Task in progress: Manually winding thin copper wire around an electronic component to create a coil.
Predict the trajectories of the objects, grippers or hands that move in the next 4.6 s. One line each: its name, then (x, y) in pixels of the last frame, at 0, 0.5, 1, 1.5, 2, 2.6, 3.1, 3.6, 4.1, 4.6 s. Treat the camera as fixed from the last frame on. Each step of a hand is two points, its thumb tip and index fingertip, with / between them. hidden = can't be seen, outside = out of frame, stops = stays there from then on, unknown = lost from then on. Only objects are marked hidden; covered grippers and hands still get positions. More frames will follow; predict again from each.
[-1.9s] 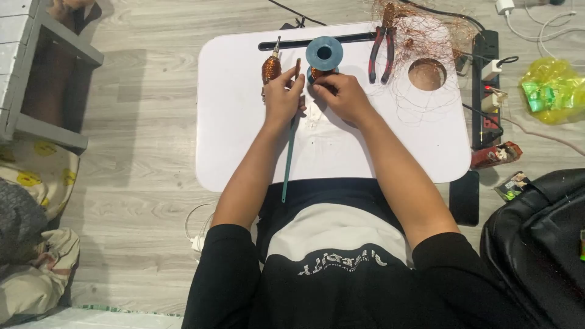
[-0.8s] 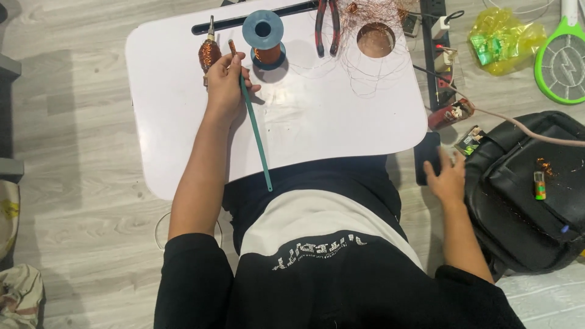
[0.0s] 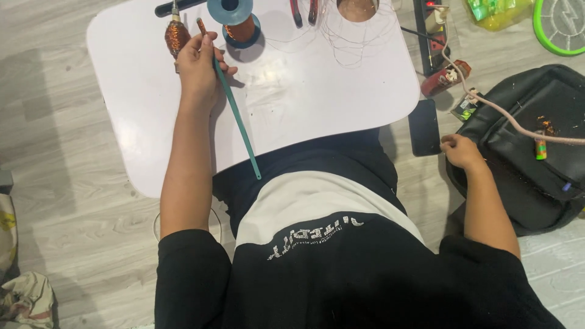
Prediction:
black smartphone: (424, 127) (424, 127) (419, 122) (418, 124) (422, 126) (425, 120) (450, 130) (531, 66) (531, 67) (529, 73)
right hand: (445, 149)/(444, 143) (444, 148)/(443, 141) (421, 140)/(435, 138) (408, 138)/(433, 128) (408, 141)/(429, 142) (445, 99)/(424, 110) (480, 134)/(445, 122) (528, 93)/(556, 58) (525, 94)/(538, 59) (520, 102)/(534, 67)

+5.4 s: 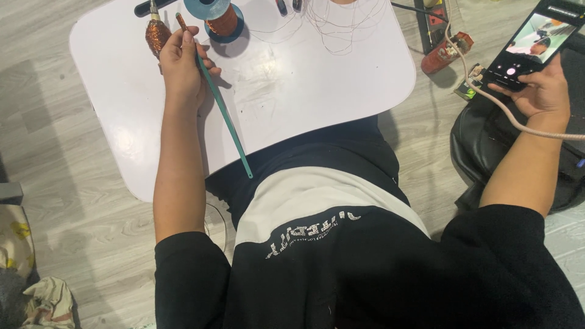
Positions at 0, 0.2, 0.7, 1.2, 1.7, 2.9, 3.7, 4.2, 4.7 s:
right hand: (523, 83)/(538, 39) (524, 81)/(538, 38) (522, 73)/(541, 39) (523, 76)/(536, 36) (516, 76)/(531, 37) (509, 76)/(528, 45) (508, 77)/(530, 50) (512, 67)/(549, 55) (521, 66)/(529, 62)

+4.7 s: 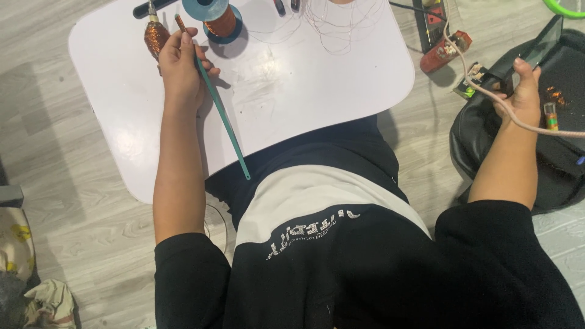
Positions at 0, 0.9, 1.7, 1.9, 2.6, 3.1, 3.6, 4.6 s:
black smartphone: (537, 51) (452, 106) (429, 99) (430, 97) (430, 102) (418, 106) stops
right hand: (519, 64)/(528, 59) (443, 133)/(476, 102) (441, 112)/(442, 90) (422, 114)/(444, 90) (420, 123)/(452, 106) (208, 55)/(200, 48) (204, 54)/(202, 52) (204, 53)/(201, 54)

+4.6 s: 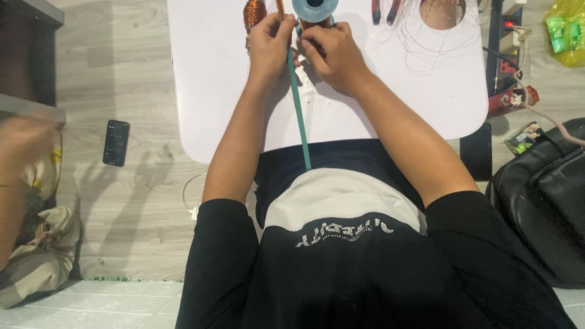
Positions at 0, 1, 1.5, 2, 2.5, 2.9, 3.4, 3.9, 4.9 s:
teal hacksaw blade with copper winding: (294, 86) (289, 88) (282, 89) (274, 87) (282, 90) (277, 93) (295, 87) (285, 85) (282, 93)
left hand: (291, 18)/(296, 21) (280, 19)/(285, 16) (274, 21)/(287, 20) (288, 5)/(289, 5) (278, 10)/(288, 3) (288, 14)/(288, 14) (284, 16)/(294, 15) (279, 18)/(291, 15) (289, 16)/(301, 19)
right hand: (304, 43)/(301, 43) (311, 48)/(297, 46) (310, 42)/(297, 41) (310, 36)/(295, 25) (306, 38)/(295, 31) (306, 40)/(302, 33) (308, 42)/(302, 34) (306, 41)/(299, 34) (308, 38)/(306, 37)

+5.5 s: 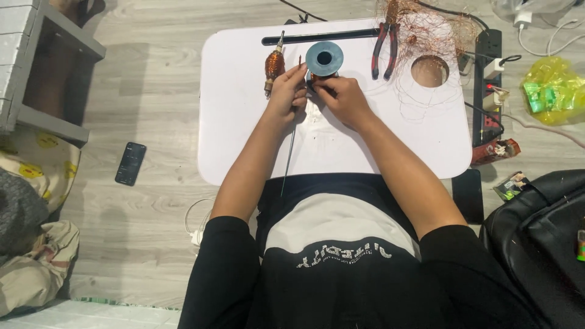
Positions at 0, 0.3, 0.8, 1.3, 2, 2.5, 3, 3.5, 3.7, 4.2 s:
teal hacksaw blade with copper winding: (293, 130) (299, 129) (304, 128) (301, 132) (304, 131) (312, 125) (307, 126) stops
blue spool of copper wire: (324, 61) (324, 61) (324, 61) (324, 61) (324, 61) (324, 61) (324, 61) (338, 69) (344, 70) (342, 74)
left hand: (303, 67)/(309, 65) (304, 67)/(314, 68) (307, 72)/(315, 69) (317, 77)/(310, 72) (309, 83)/(299, 68) (311, 74)/(318, 74) (300, 73)/(309, 75) (307, 79)/(312, 75) (307, 78)/(313, 73) (302, 74)/(310, 70)
right hand: (319, 92)/(316, 86) (321, 92)/(317, 86) (322, 92)/(319, 84) (323, 93)/(316, 86) (323, 94)/(319, 87) (328, 94)/(323, 89) (324, 95)/(320, 87) (328, 89)/(325, 69) (331, 85)/(327, 66) (319, 90)/(316, 90)

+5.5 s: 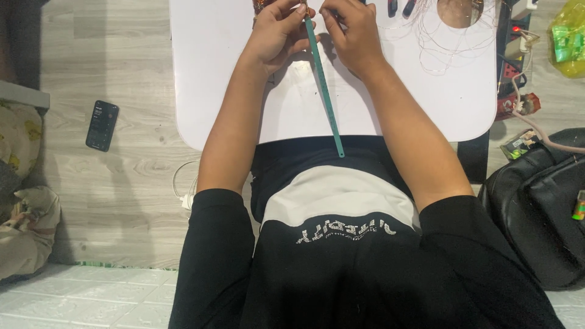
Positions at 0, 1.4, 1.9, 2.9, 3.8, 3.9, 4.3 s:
teal hacksaw blade with copper winding: (320, 73) (311, 70) (314, 68) (302, 66) (303, 62) (303, 62) (298, 66)
left hand: (301, 10)/(308, 1) outside/(304, 4) outside outside/(297, 3) (293, 4)/(296, 1) (294, 4)/(297, 1) (292, 7)/outside
right hand: (322, 15)/(320, 13) (320, 17)/(317, 18) (326, 19)/(317, 17) (328, 15)/(310, 5) (329, 10)/(324, 14) (331, 10)/(326, 14) (323, 12)/(314, 10)

